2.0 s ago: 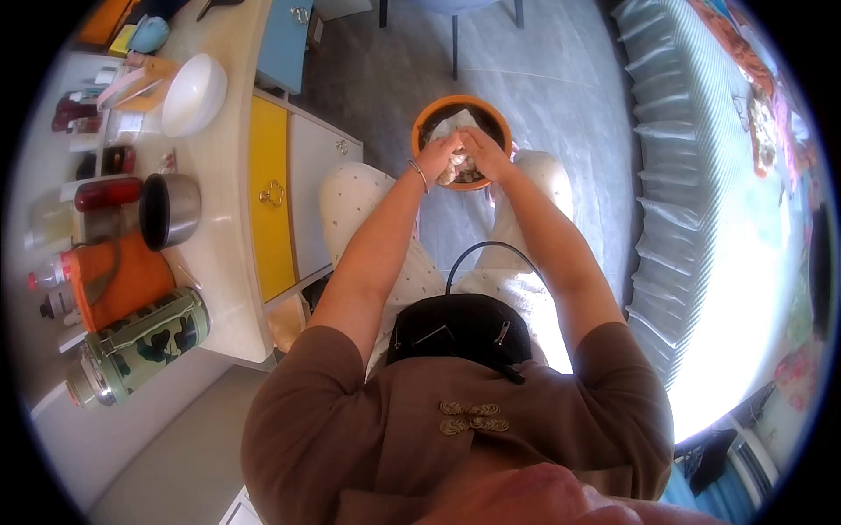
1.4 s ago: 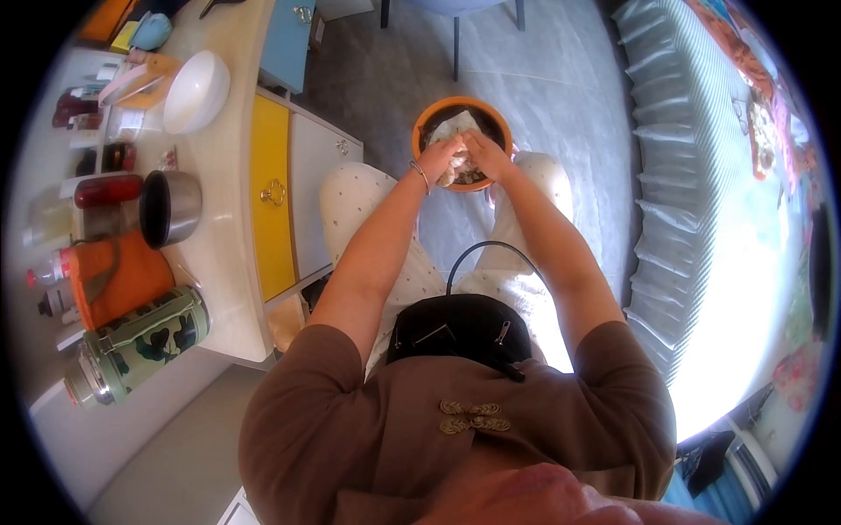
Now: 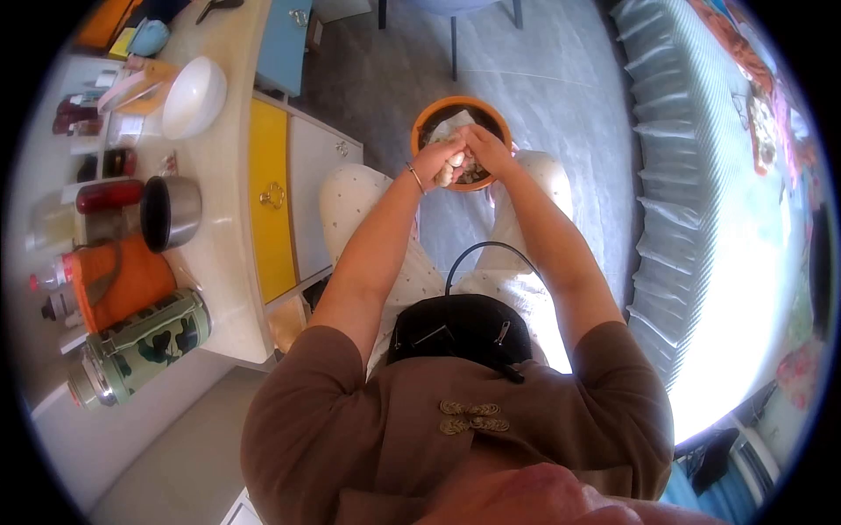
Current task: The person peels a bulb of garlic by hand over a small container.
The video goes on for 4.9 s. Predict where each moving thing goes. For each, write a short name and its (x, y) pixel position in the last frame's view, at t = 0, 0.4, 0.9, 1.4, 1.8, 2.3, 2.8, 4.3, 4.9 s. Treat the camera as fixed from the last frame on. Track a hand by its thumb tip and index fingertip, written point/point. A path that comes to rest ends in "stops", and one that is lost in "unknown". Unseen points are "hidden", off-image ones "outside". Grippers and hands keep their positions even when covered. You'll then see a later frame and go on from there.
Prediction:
garlic bulb cloves: (455, 160) (458, 155) (458, 150) (460, 146) (460, 145) (460, 143) (457, 147) (463, 150) (450, 154)
left hand: (463, 138)/(468, 153) (465, 150)/(469, 155) (465, 143)/(464, 150) (469, 146)/(466, 150) (469, 145)/(467, 149) (469, 144)/(461, 147) (454, 134)/(455, 138) (461, 143)/(466, 146) (453, 140)/(452, 151)

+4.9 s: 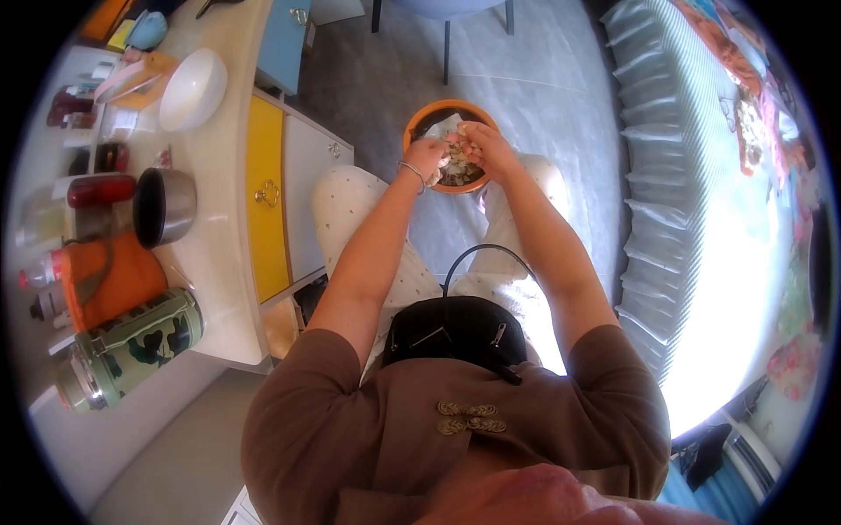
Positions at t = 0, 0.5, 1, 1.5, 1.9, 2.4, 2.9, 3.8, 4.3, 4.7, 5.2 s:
left hand: (447, 141)/(446, 153) (435, 133)/(452, 133) (443, 134)/(453, 133) (443, 135)/(449, 128) (442, 130)/(451, 136) (456, 140)/(456, 143) (453, 136)/(455, 141) (460, 136)/(470, 141) (438, 126)/(447, 117) (449, 134)/(439, 113) (452, 136)/(452, 141)
right hand: (469, 125)/(459, 125) (477, 123)/(469, 126) (477, 125)/(468, 127) (468, 127)/(462, 130) (467, 127)/(461, 129) (457, 136)/(456, 139) (475, 126)/(468, 130) (471, 122)/(456, 138) (468, 123)/(464, 137) (452, 136)/(453, 149) (456, 135)/(459, 141)

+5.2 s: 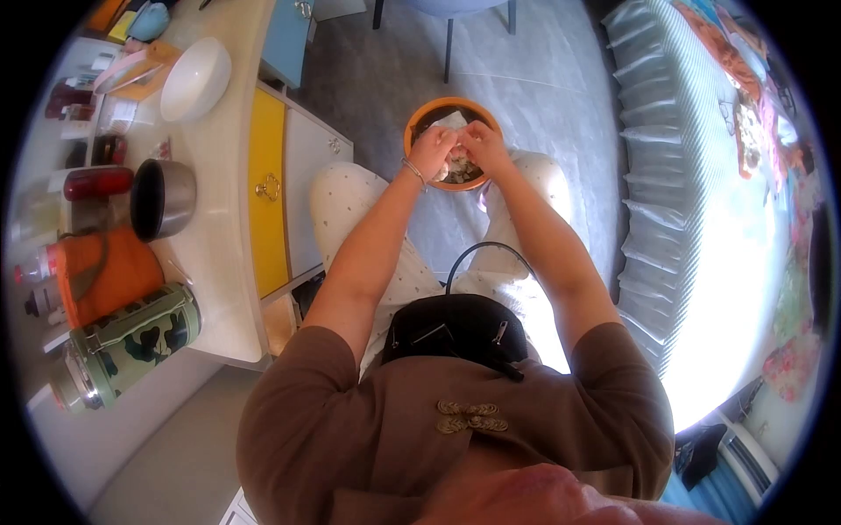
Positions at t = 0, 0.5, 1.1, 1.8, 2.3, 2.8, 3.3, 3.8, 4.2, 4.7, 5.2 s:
left hand: (455, 132)/(455, 138) (452, 135)/(458, 141) (443, 131)/(449, 133) (446, 132)/(448, 133) (451, 134)/(450, 138) (449, 139)/(448, 141) (438, 133)/(445, 134) (453, 136)/(452, 139) (458, 136)/(455, 144) (449, 140)/(448, 144) (437, 132)/(446, 140)

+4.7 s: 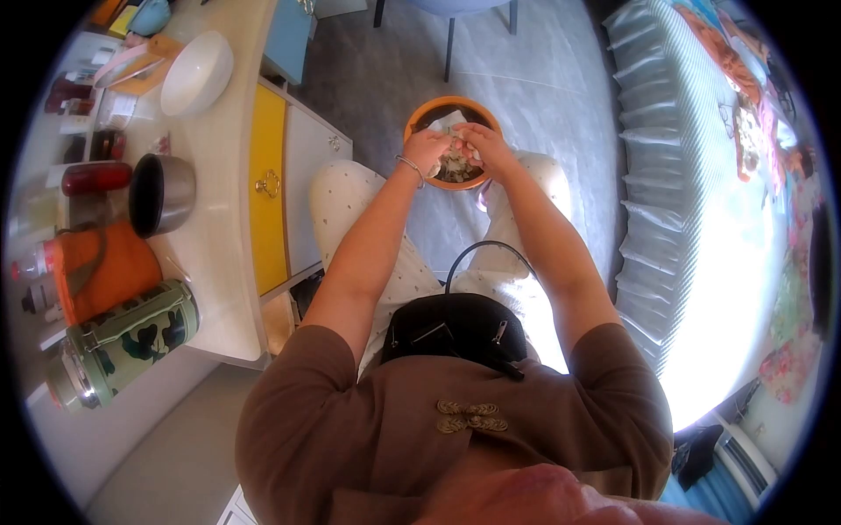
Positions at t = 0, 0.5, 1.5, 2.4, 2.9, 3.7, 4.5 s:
left hand: (451, 139)/(449, 143) (438, 131)/(446, 139) (434, 120)/(449, 131) (440, 130)/(443, 121) (451, 130)/(457, 144) (453, 133)/(450, 144) (451, 126)/(461, 143)

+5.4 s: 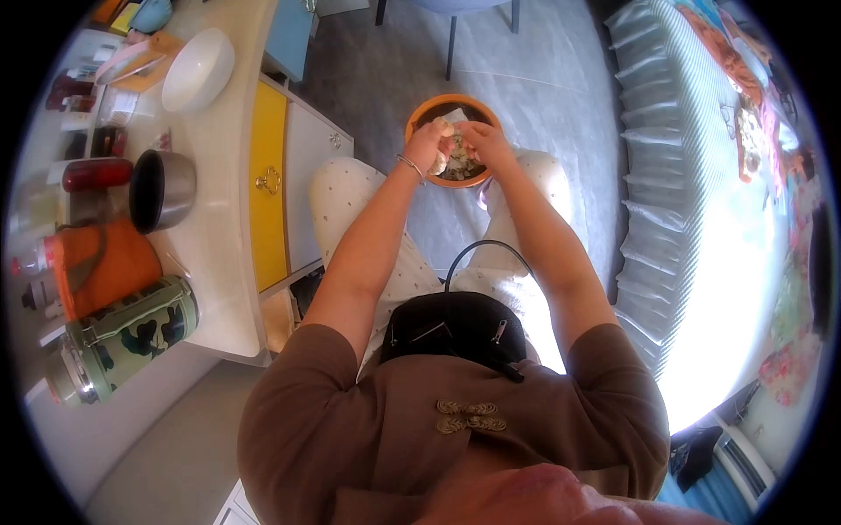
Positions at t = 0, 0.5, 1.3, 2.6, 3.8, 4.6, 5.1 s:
left hand: (440, 119)/(452, 134) (456, 127)/(457, 135) (449, 120)/(454, 137) (453, 126)/(457, 148) (443, 123)/(456, 142) (456, 136)/(463, 145) (453, 130)/(461, 147)

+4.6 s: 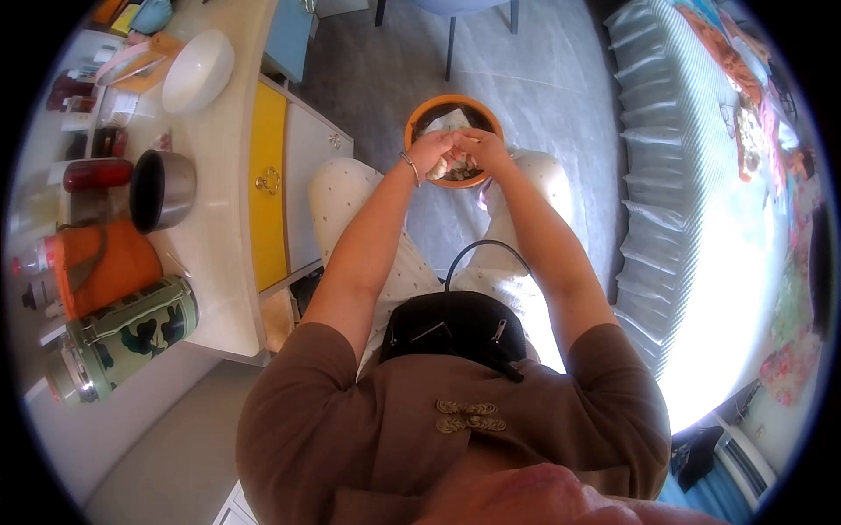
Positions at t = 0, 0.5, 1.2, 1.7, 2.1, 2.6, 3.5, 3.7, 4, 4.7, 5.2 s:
garlic bulb cloves: (447, 155) (449, 153) (459, 148) (461, 146) (460, 144) (462, 142) (459, 142) (459, 142) (460, 140) (476, 143) (459, 146)
left hand: (455, 136)/(462, 145) (452, 130)/(460, 147) (457, 137)/(452, 139) (455, 133)/(453, 142) (451, 133)/(451, 141) (456, 130)/(452, 135) (456, 136)/(450, 138) (453, 138)/(449, 139) (454, 141)/(450, 140) (446, 132)/(442, 134) (453, 128)/(451, 137)
right hand: (455, 137)/(450, 138) (460, 138)/(456, 145) (463, 133)/(457, 137) (465, 128)/(460, 139) (463, 131)/(460, 143) (468, 127)/(462, 135) (461, 128)/(456, 132) (460, 129)/(455, 133) (466, 125)/(459, 137) (478, 118)/(469, 129) (463, 124)/(458, 145)

